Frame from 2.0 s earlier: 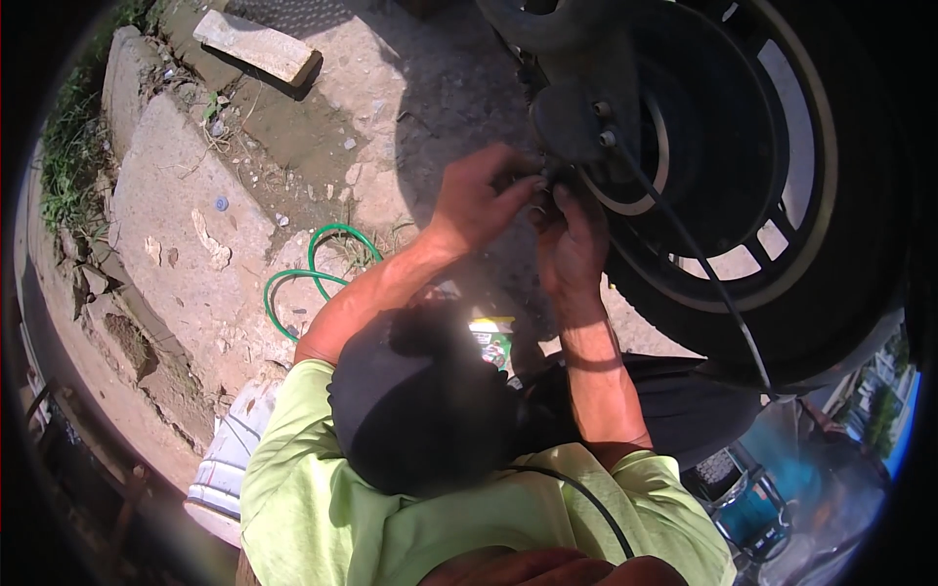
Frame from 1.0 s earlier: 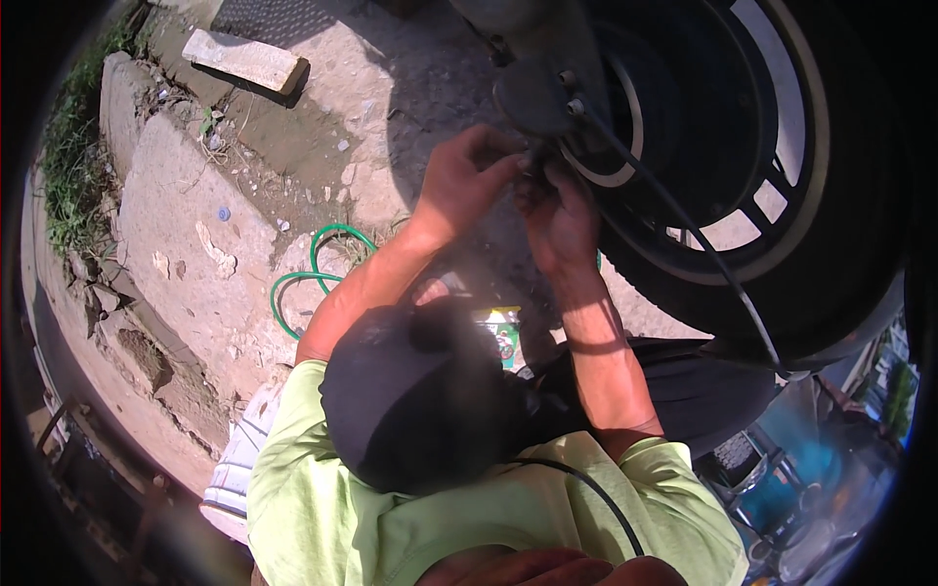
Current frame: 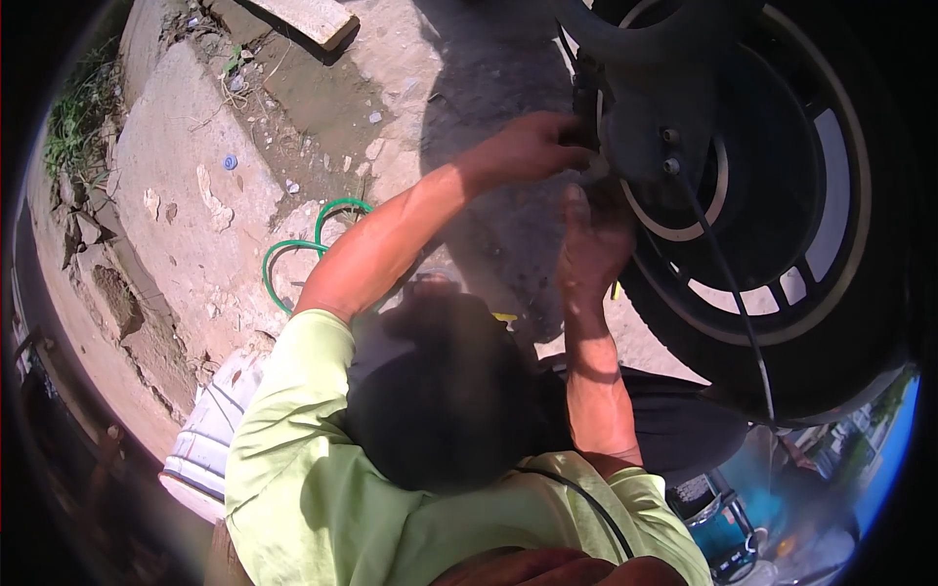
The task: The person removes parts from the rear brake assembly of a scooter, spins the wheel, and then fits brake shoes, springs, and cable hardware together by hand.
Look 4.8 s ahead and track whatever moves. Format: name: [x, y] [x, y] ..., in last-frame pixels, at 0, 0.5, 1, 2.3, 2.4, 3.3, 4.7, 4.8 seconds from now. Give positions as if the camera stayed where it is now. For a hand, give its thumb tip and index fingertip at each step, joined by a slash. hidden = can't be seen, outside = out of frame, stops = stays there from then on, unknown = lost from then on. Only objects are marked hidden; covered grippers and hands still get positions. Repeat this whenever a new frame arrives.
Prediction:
metal brake lever arm: [595, 171] [623, 174] [621, 178] [593, 173] [593, 173] [593, 173] [598, 179] [600, 179]
brake cable rod with spring: [583, 105] hidden hidden [580, 129] stops
left hand: [588, 156]/[593, 149] [589, 143]/[592, 136] [584, 124]/[593, 127] [498, 138]/[538, 168] [493, 143]/[540, 169] [537, 179]/[545, 173] [579, 178]/[585, 173] [581, 177]/[587, 173]
right hand: [570, 191]/[574, 188] [593, 194]/[606, 178] [592, 197]/[601, 188] [518, 226]/[533, 210] [514, 220]/[530, 202] [590, 208]/[582, 201] [605, 205]/[600, 191] [607, 205]/[603, 190]

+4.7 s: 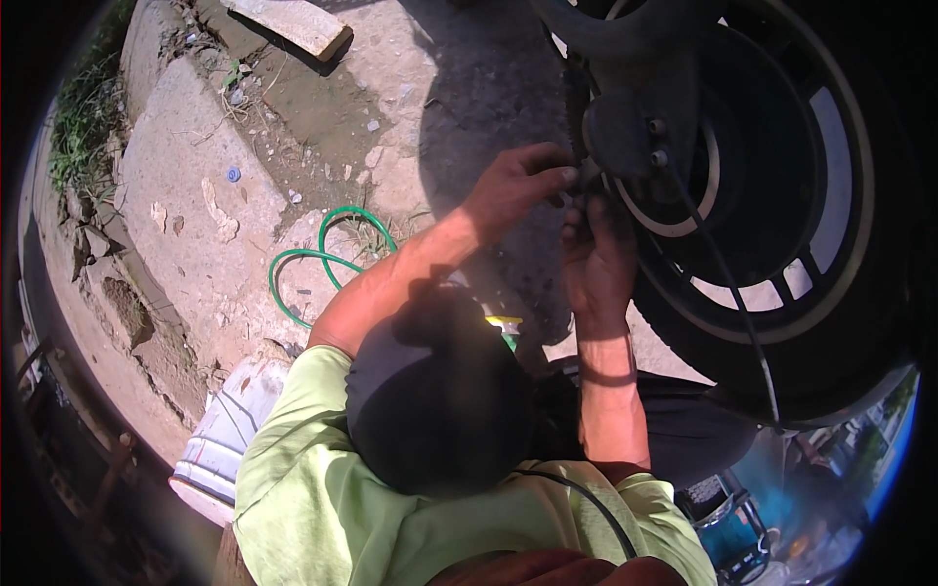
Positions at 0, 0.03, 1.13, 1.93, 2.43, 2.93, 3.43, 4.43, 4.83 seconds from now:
left hand: [571, 174]/[578, 169] [573, 174]/[580, 169] [574, 168]/[575, 162] [513, 163]/[515, 158] [487, 162]/[490, 157] [533, 154]/[540, 158] [565, 163]/[575, 148] [563, 138]/[577, 136] [566, 144]/[580, 140]
right hand: [599, 201]/[594, 187] [601, 201]/[597, 186] [565, 185]/[556, 178] [582, 168]/[578, 167] [599, 184]/[602, 147] [578, 182]/[579, 172] [591, 196]/[583, 181] [586, 195]/[572, 187] [581, 192]/[568, 186]

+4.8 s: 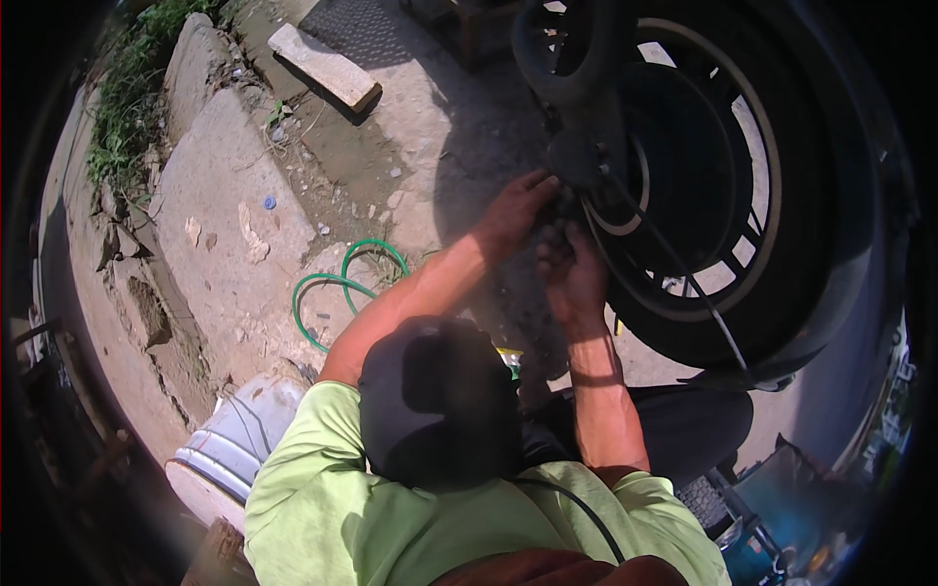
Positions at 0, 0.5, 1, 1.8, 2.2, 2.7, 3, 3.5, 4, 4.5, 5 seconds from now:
right hand: [570, 225]/[559, 221] [549, 240]/[554, 235] [557, 242]/[556, 233] [580, 233]/[562, 220] [577, 231]/[567, 216] [581, 227]/[567, 227] [576, 229]/[571, 216] [571, 232]/[573, 213] [574, 231]/[578, 214] [579, 228]/[572, 216] [586, 225]/[564, 227]

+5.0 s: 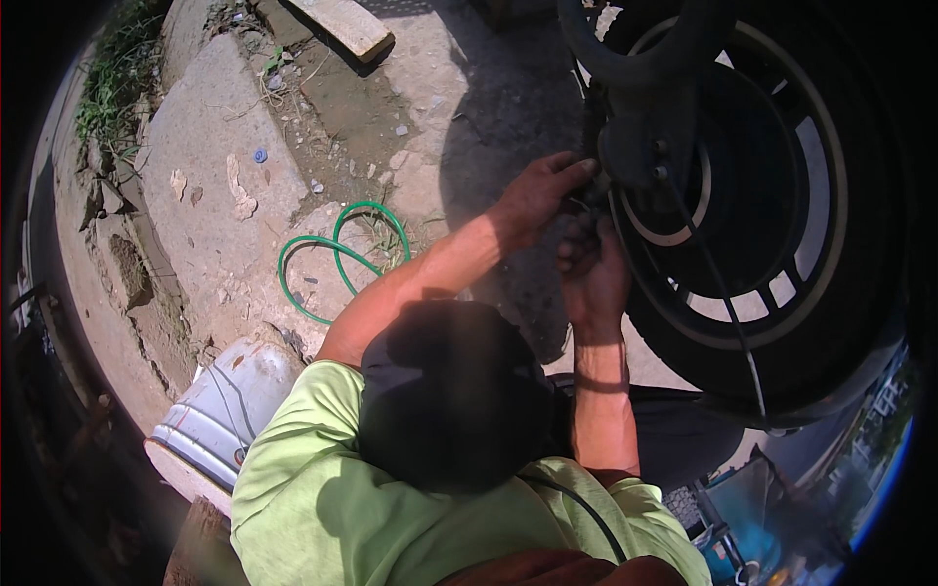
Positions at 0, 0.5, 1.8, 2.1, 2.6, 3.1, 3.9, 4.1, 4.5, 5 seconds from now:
brake cable rod with spring: [591, 138] [591, 136] [585, 140] [588, 147] [590, 156] [589, 151] [585, 163] hidden hidden hidden
left hand: [589, 160]/[599, 170] [589, 163]/[599, 171] [582, 168]/[586, 166] [581, 193]/[586, 178] [586, 209]/[568, 123] [596, 203]/[597, 96] [594, 197]/[601, 113] stops

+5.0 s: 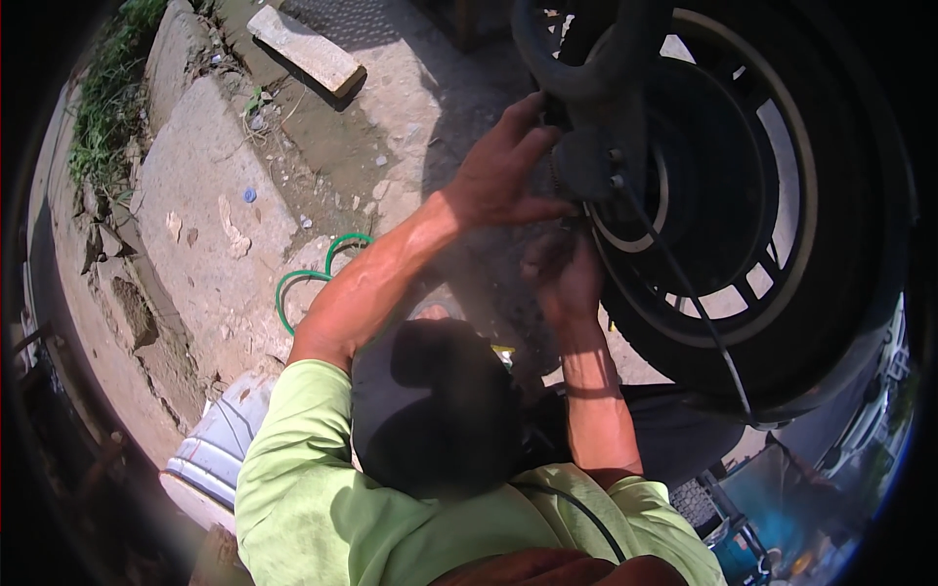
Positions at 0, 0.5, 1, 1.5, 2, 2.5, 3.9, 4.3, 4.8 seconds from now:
right hand: [588, 218]/[556, 218] [592, 224]/[543, 226] [555, 238]/[550, 224] [523, 251]/[529, 236] [520, 249]/[531, 235] [556, 223]/[558, 212] [574, 213]/[566, 221] [576, 217]/[563, 223] [575, 212]/[560, 213]

